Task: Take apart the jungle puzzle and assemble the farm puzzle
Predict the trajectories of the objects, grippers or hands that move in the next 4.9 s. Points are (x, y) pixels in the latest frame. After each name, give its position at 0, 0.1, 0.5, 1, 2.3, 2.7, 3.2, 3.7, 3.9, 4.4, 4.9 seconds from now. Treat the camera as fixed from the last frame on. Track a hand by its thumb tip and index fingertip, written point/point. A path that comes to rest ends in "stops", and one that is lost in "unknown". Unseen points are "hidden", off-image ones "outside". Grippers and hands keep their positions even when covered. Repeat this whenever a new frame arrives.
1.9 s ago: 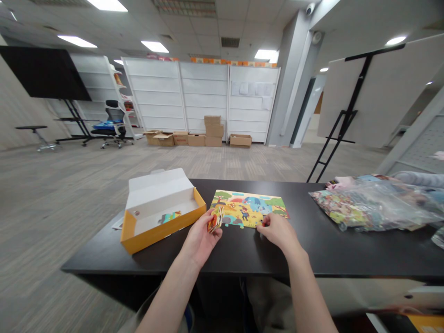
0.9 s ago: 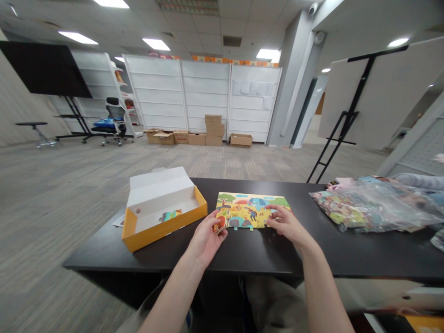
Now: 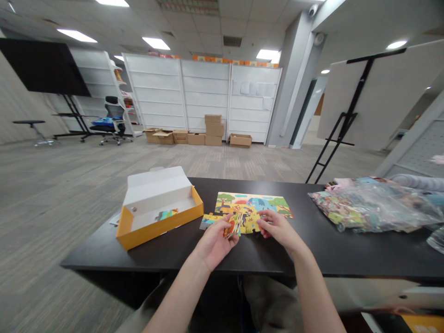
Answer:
stack of yellow puzzle pieces: (232, 226) (235, 225) (235, 225) (235, 225) (219, 219) (224, 222) (231, 221) (161, 193) (165, 203) (164, 211) (164, 211)
yellow and teal puzzle section: (210, 221) (210, 221) (210, 221) (210, 221) hidden hidden hidden (219, 224) (218, 223) (226, 227) (232, 225)
left hand: (232, 226)/(231, 213) (234, 226)/(233, 213) (235, 226)/(233, 213) (235, 227)/(233, 214) (220, 220)/(218, 211) (224, 222)/(222, 212) (230, 216)/(229, 210) (162, 196)/(156, 182) (160, 202)/(157, 188) (202, 214)/(203, 201) (226, 234)/(225, 212)
right hand: (255, 221)/(257, 215) (255, 221)/(257, 216) (255, 221)/(257, 215) (259, 218)/(262, 212) (246, 235)/(247, 234) (254, 232)/(256, 229) (241, 221)/(243, 219) (233, 227)/(232, 224) (225, 232)/(228, 225) (236, 239)/(234, 222) (241, 232)/(241, 218)

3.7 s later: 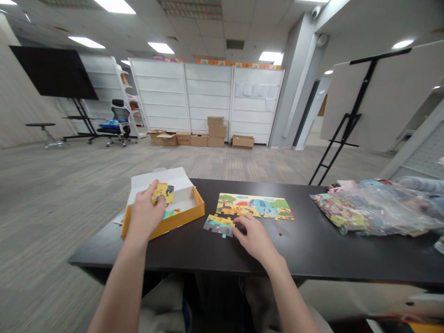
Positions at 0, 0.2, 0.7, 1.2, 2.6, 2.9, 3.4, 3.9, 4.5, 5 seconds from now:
stack of yellow puzzle pieces: (163, 193) (167, 204) (166, 211) (166, 211) hidden hidden hidden hidden hidden hidden
yellow and teal puzzle section: (219, 225) (219, 224) (226, 228) (232, 226) (162, 213) (159, 214) (154, 217) (154, 217) hidden hidden
jungle jigsaw puzzle: (254, 206) (254, 206) (254, 206) (254, 206) (254, 206) (252, 205) (251, 206) (249, 218) stops
treetop corner puzzle piece: (226, 198) (226, 198) (226, 198) (226, 198) (226, 198) (226, 198) (225, 198) (218, 209) stops
left hand: (164, 197)/(158, 183) (162, 203)/(159, 189) (202, 215)/(204, 201) (226, 235)/(225, 213) (154, 206)/(157, 204) (185, 204)/(187, 199) (238, 222)/(230, 210) (231, 236)/(224, 228) (284, 252)/(276, 232) (279, 249)/(275, 234)
right hand: (233, 228)/(232, 225) (226, 233)/(229, 226) (236, 240)/(235, 223) (242, 233)/(241, 219) (280, 216)/(283, 211) (276, 217)/(278, 214) (278, 218)/(281, 215) (285, 221)/(290, 218) (286, 221)/(288, 221) (289, 218)/(290, 218)

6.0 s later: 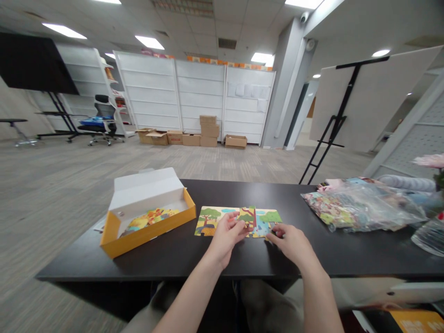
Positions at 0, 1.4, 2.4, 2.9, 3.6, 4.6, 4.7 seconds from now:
stack of colorful puzzle pieces: (243, 219) (234, 215) (230, 215) (229, 213) (225, 210) (220, 209) (220, 208)
left hand: (246, 220)/(240, 215) (238, 218)/(229, 212) (231, 219)/(230, 215) (229, 219)/(226, 216) (228, 214)/(225, 210) (222, 212)/(219, 212) (224, 211)/(220, 211)
right hand: (270, 235)/(273, 237) (255, 216)/(253, 219) (252, 234)/(256, 236) (253, 219)/(258, 222) (246, 219)/(244, 222) (240, 229)/(243, 227) (240, 230)/(245, 229)

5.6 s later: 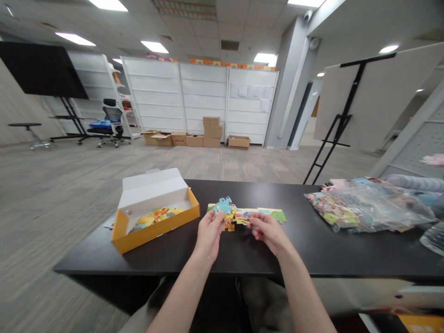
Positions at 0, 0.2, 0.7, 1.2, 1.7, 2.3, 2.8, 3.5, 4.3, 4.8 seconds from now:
stack of colorful puzzle pieces: (224, 207) (223, 206) (229, 214) (210, 208) (209, 213) (213, 213) (213, 215) (214, 214) (216, 216) (220, 219)
left hand: (227, 210)/(223, 210) (226, 209)/(222, 210) (233, 214)/(231, 211) (213, 211)/(210, 206) (210, 215)/(208, 210) (214, 216)/(212, 212) (212, 216)/(212, 212) (215, 215)/(213, 212) (217, 217)/(214, 213) (221, 217)/(220, 214)
right hand: (247, 218)/(249, 219) (249, 222)/(248, 223) (255, 213)/(256, 213) (237, 222)/(235, 224) (230, 229)/(233, 231) (232, 232)/(236, 233) (230, 222)/(234, 222) (244, 222)/(244, 217) (249, 219)/(247, 217) (239, 226)/(236, 225)

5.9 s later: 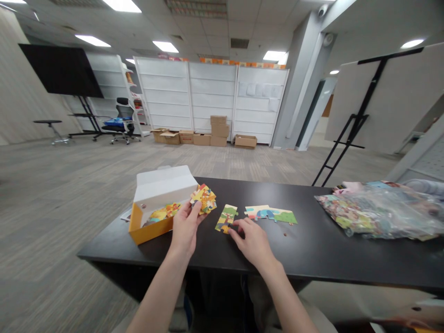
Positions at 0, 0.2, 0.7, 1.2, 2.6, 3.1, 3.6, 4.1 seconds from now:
stack of colorful puzzle pieces: (203, 199) (210, 203) (221, 208) (217, 205) (229, 210) (240, 216) (204, 197) (173, 207)
treetop corner puzzle piece: (230, 211) (230, 211) (234, 210) (230, 219) (249, 214) (238, 217) (227, 220) (228, 221)
left hand: (204, 201)/(202, 198) (210, 204)/(209, 201) (219, 207)/(217, 205) (213, 209)/(214, 206) (228, 209)/(227, 207) (239, 216)/(238, 210) (202, 200)/(198, 190) (165, 205)/(165, 199)
right hand: (232, 229)/(232, 228) (228, 231)/(232, 230) (227, 230)/(233, 229) (242, 237)/(240, 236) (256, 217)/(258, 211) (252, 210)/(255, 213) (238, 217)/(234, 216) (235, 225)/(234, 230)

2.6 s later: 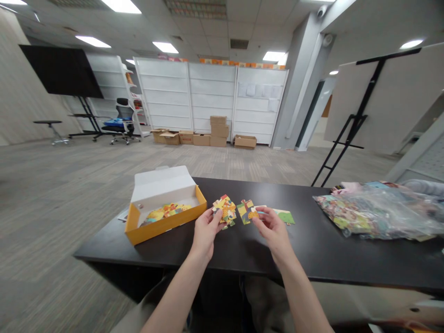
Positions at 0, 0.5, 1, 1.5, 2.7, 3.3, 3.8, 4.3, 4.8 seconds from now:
stack of colorful puzzle pieces: (225, 210) (236, 216) (199, 198) (170, 207) (164, 210) stops
treetop corner puzzle piece: (243, 215) (233, 218) (222, 220) (223, 222) (221, 219) (189, 205) stops
cream and blue puzzle section: (262, 208) (262, 208) (262, 208) (262, 208) (262, 208) (256, 211) (233, 227) (235, 233) (239, 226)
left hand: (225, 209)/(224, 207) (236, 216)/(234, 210) (199, 200)/(195, 190) (162, 205)/(162, 199) (222, 223)/(224, 215) (172, 200)/(170, 190) (233, 240)/(228, 224) (230, 246)/(231, 229) (233, 230)/(231, 219)
right hand: (253, 217)/(255, 211) (248, 210)/(252, 213) (235, 217)/(231, 216) (232, 225)/(231, 230) (244, 227)/(242, 221) (250, 224)/(250, 218) (237, 234)/(235, 234) (245, 228)/(247, 228) (251, 221)/(252, 226)

